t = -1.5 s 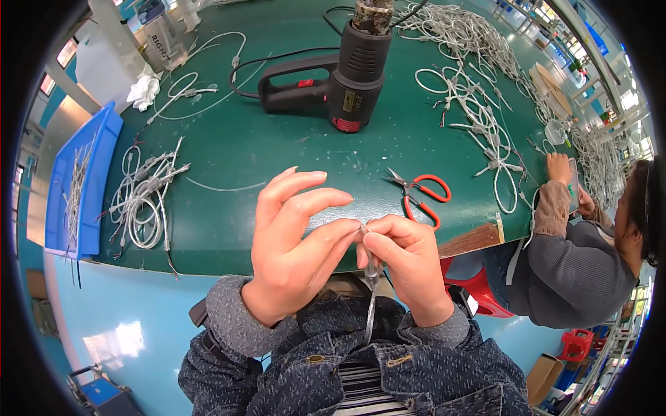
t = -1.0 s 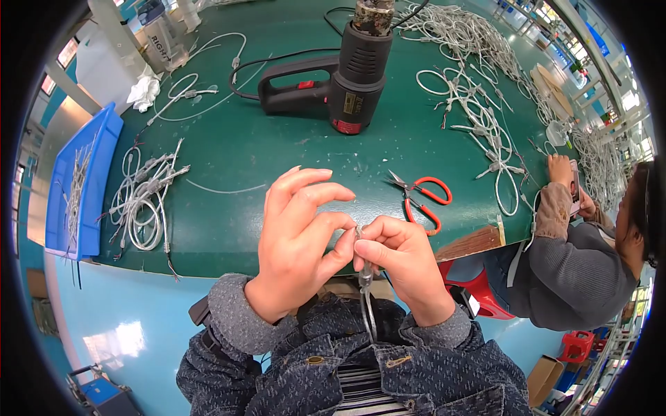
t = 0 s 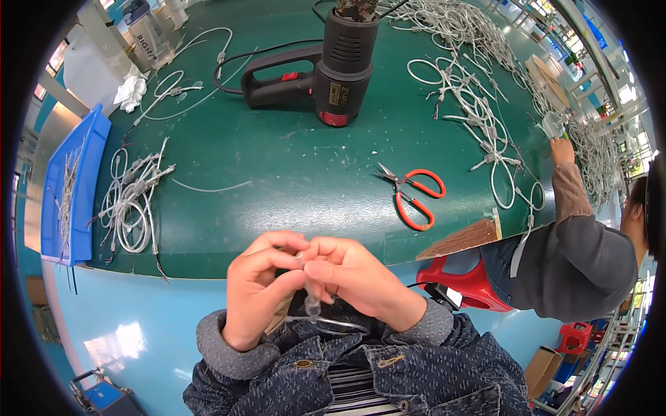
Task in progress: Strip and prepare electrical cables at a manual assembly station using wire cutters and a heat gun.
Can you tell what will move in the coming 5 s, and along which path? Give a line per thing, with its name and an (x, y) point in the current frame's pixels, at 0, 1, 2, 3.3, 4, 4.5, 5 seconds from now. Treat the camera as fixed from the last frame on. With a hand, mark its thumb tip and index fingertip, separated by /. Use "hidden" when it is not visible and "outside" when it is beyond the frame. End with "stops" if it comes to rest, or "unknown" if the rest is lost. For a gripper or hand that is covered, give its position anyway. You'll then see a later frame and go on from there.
grey cable with clear connector: (312, 306) (259, 269) (268, 277) (283, 292) (285, 289) (291, 292) (291, 293)
left hand: (301, 270)/(301, 265) (285, 203)/(297, 193) (306, 215)/(312, 214) (312, 235)/(317, 229) (311, 229)/(315, 224) (319, 232)/(323, 227) (320, 233)/(324, 230)
right hand: (311, 261)/(308, 269) (360, 205)/(361, 200) (333, 202)/(332, 195) (354, 191)/(355, 193) (348, 206)/(338, 203) (348, 209)/(340, 208) (344, 212)/(336, 211)

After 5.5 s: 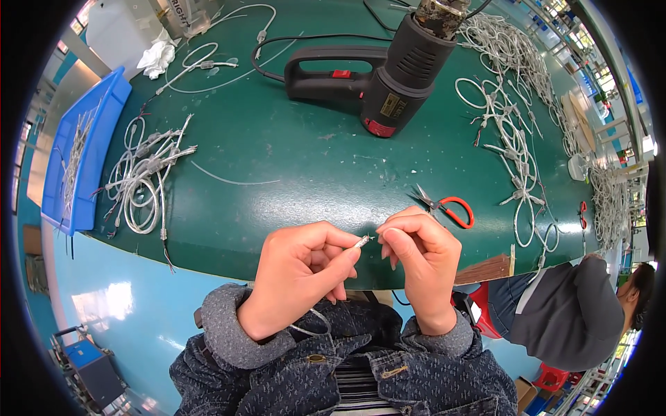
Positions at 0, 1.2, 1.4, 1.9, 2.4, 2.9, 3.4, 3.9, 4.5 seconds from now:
grey cable with clear connector: (315, 311) (314, 313) (311, 314) (307, 323) (302, 324) (317, 322) (312, 319) (313, 324) (297, 323)
left hand: (354, 254)/(356, 251) (352, 257)/(354, 256) (351, 261)/(354, 260) (351, 274)/(356, 271) (346, 271)/(352, 269) (353, 264)/(357, 261) (351, 261)/(356, 260) (355, 275)/(357, 273) (348, 290)/(355, 289)
right hand: (386, 231)/(381, 229) (375, 251)/(380, 240) (373, 253)/(379, 245) (374, 273)/(379, 263) (375, 258)/(381, 247) (380, 251)/(382, 248) (381, 247)/(383, 241) (381, 263)/(383, 253) (385, 283)/(382, 271)

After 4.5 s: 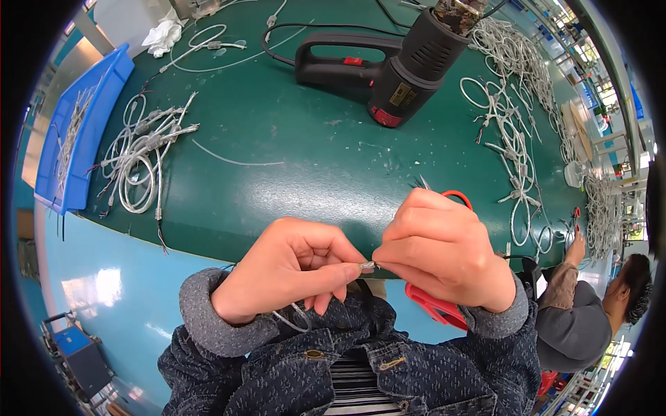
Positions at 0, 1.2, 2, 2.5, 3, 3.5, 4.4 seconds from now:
grey cable with clear connector: (298, 308) (355, 254) (349, 230) (343, 224) (345, 222) (312, 304) (306, 309)
left hand: (353, 274)/(359, 274) (349, 263)/(353, 257) (343, 238)/(344, 226) (338, 234)/(334, 226) (339, 231)/(337, 226) (336, 237)/(338, 226) (339, 242)/(341, 235)
right hand: (389, 269)/(388, 256) (389, 248)/(385, 234) (363, 238)/(367, 219) (363, 224)/(374, 214) (359, 223)/(364, 215) (376, 214)/(377, 196) (360, 229)/(369, 216)

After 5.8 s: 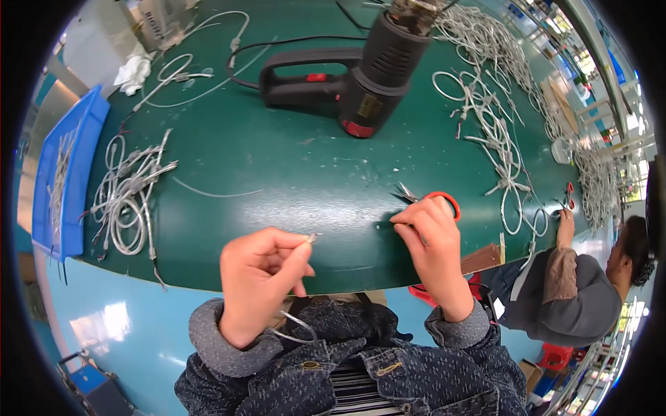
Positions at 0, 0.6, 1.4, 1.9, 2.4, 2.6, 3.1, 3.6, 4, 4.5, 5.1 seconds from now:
grey cable with clear connector: (289, 315) (305, 293) (334, 253) (333, 254) (335, 255) (335, 256) (335, 255) (335, 253) (314, 309) (302, 279) (316, 280)
right hand: (399, 228)/(402, 223) (383, 230)/(385, 228) (360, 242)/(358, 238) (358, 242)/(357, 238) (357, 243)/(357, 238) (354, 245)/(357, 238) (355, 250)/(360, 242) (373, 238)/(377, 229) (378, 218)/(376, 208) (373, 223)/(372, 219) (371, 257)/(366, 254)

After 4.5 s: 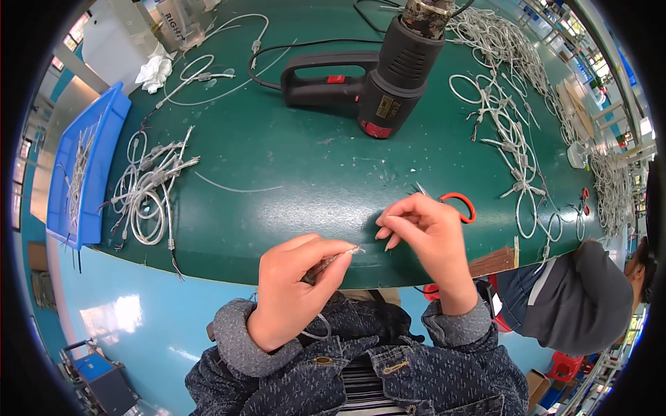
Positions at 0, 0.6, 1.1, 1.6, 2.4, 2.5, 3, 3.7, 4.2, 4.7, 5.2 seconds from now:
grey cable with clear connector: (317, 272) (331, 274) (334, 272) (335, 272) (340, 271) (342, 270) (328, 273) (327, 282) (318, 273) (276, 250) (343, 186)
left hand: (342, 257)/(347, 250) (354, 269)/(360, 260) (357, 270)/(359, 262) (356, 271)/(358, 263) (353, 269)/(357, 260) (352, 268)/(356, 259) (346, 263)/(349, 252) unknown
right hand: (388, 221)/(388, 217) (385, 252)/(380, 250) (383, 253)/(378, 251) (379, 255)/(375, 251) (376, 260)/(379, 256) (378, 257)/(378, 253) (392, 259)/(391, 248) (375, 263)/(380, 254) (397, 244)/(396, 239) (451, 214)/(449, 209) (379, 193)/(369, 175)

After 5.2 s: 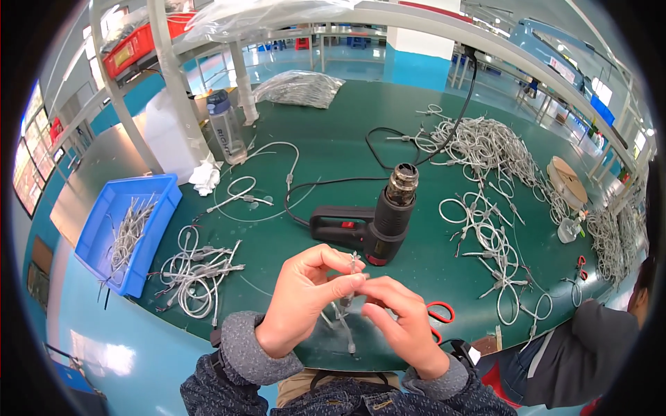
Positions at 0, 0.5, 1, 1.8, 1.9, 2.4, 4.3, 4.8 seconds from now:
grey cable with clear connector: (343, 304) (341, 309) (341, 312) (339, 302) (341, 286) (305, 181) (384, 184) (384, 184)
left hand: (356, 280)/(346, 275) (354, 284)/(347, 260) (355, 278)/(350, 264) (357, 273)/(361, 261) (352, 258)/(358, 245) (369, 188)/(371, 176) (377, 189)/(377, 178) (377, 188)/(378, 178)
right hand: (366, 307)/(360, 297) (352, 287)/(347, 282) (349, 293)/(344, 277) (359, 285)/(353, 268) (373, 282)/(365, 265) (380, 292)/(372, 273) (372, 301)/(363, 283) unknown

